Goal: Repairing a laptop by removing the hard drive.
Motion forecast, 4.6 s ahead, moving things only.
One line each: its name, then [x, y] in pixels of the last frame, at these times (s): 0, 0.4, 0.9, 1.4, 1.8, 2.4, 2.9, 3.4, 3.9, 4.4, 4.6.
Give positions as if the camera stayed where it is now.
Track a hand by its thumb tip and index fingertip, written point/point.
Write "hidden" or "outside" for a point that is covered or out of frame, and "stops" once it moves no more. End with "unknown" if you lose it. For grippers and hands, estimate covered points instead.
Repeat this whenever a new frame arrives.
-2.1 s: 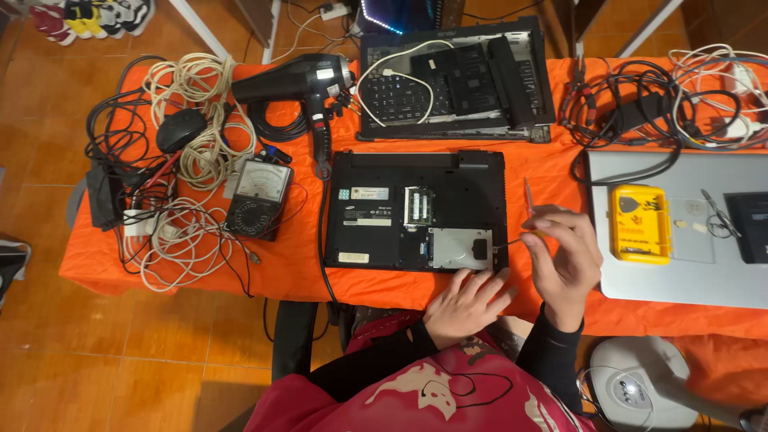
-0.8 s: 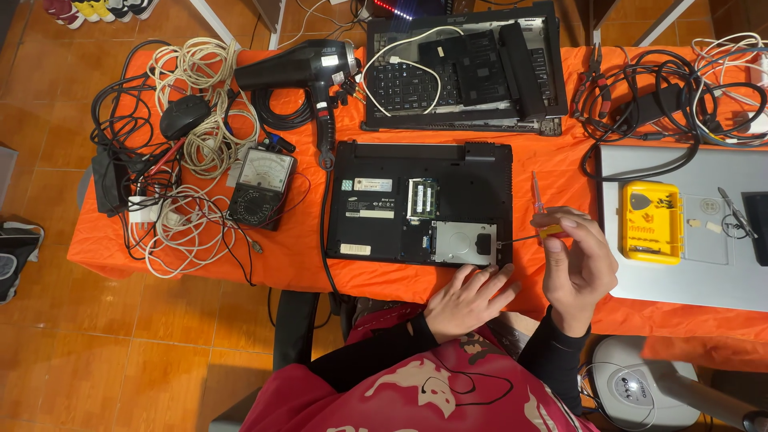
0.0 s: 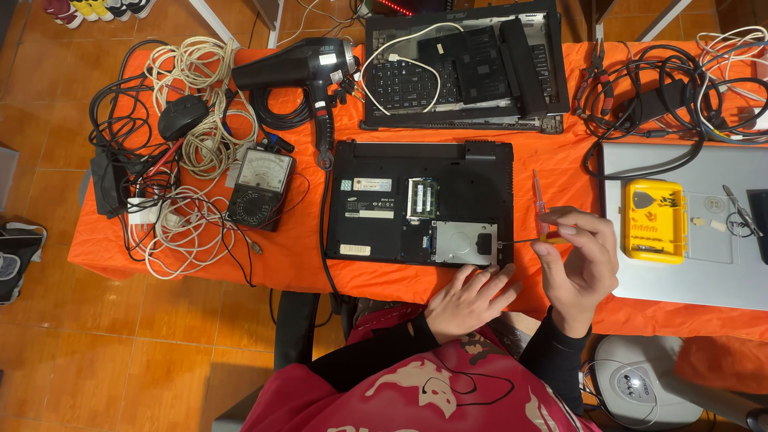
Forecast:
right hand: [532, 238]/[562, 226] [545, 234]/[564, 224] [531, 239]/[563, 228] [546, 236]/[565, 220] [543, 232]/[564, 225] [538, 232]/[562, 223] [545, 236]/[573, 225] [548, 243]/[575, 230] [553, 243]/[571, 230] stops

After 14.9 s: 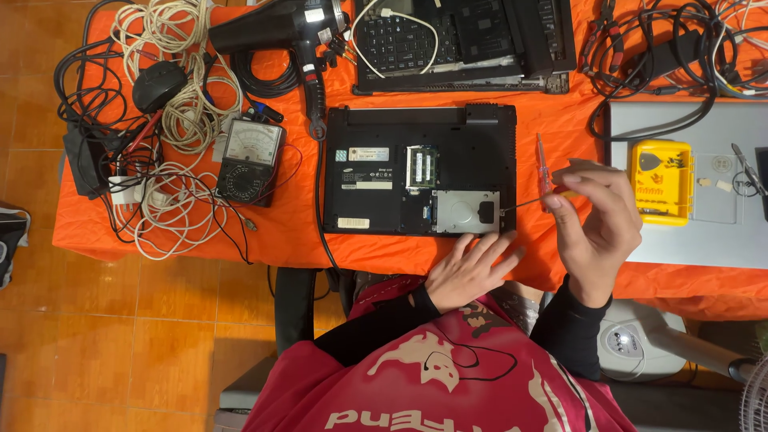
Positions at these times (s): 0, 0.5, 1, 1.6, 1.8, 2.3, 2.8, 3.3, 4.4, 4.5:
red and yellow screwdriver: [548, 197] [560, 191] [552, 200] [550, 210] stops
left hand: [503, 276]/[515, 249] [499, 277]/[502, 232] [492, 282]/[502, 238] [488, 283]/[500, 243] stops
right hand: [546, 192]/[569, 179] [557, 185]/[577, 169] [544, 198]/[568, 183] [547, 208]/[567, 192] [555, 205]/[572, 190] [554, 208]/[569, 189] [564, 208]/[582, 185] [549, 209]/[570, 190] [552, 210]/[574, 192] [559, 207]/[582, 187]

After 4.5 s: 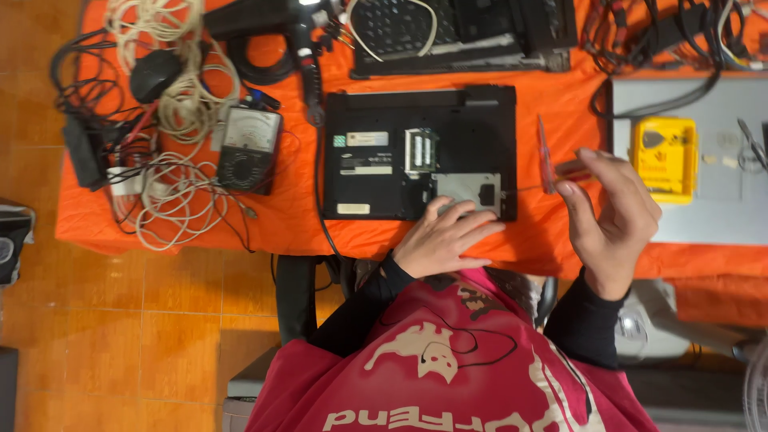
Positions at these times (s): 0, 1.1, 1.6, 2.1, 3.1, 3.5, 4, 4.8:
red and yellow screwdriver: [552, 182] [721, 156] outside [754, 206] [733, 221] [711, 204] [583, 163] [554, 161]
left hand: [487, 264]/[499, 223] [490, 250]/[497, 216] [488, 249]/[497, 211] [493, 251]/[498, 215] [490, 263]/[494, 220] [481, 257]/[492, 223] [454, 237]/[477, 219] [449, 243]/[452, 220]
right hand: [559, 179]/[582, 157] [767, 156]/outside outside outside outside/[756, 237] [746, 215]/[737, 209] [609, 166]/[654, 150] [578, 165]/[620, 146]

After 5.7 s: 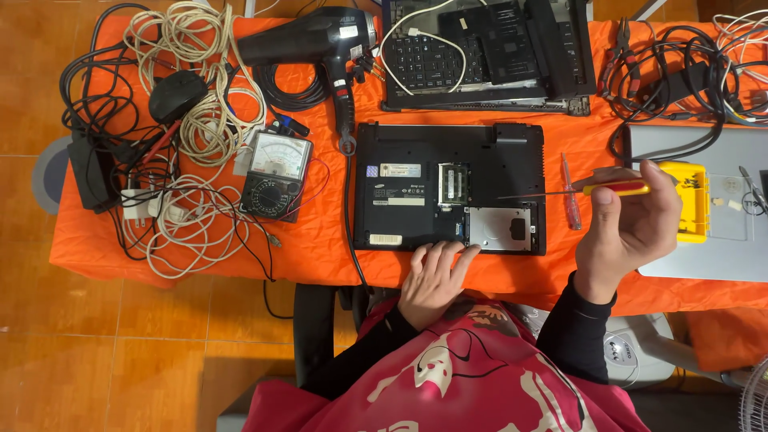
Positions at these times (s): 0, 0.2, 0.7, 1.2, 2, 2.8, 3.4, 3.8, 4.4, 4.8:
red and yellow screwdriver: [577, 191] [579, 191] [574, 171] [546, 173] [529, 184] [508, 196] [510, 196] [515, 203] stops
left hand: [458, 259]/[471, 242] [462, 264]/[473, 247] [462, 276]/[470, 248] [466, 270]/[473, 247] [461, 268]/[474, 248] [469, 275]/[475, 247] stops
right hand: [604, 182]/[641, 169] [609, 181]/[649, 166] [598, 164]/[633, 138] [561, 163]/[594, 130] [533, 174]/[557, 145] [505, 183]/[516, 174] [513, 191]/[520, 177] [518, 195]/[531, 181] [528, 196]/[534, 176] [520, 200]/[532, 183]

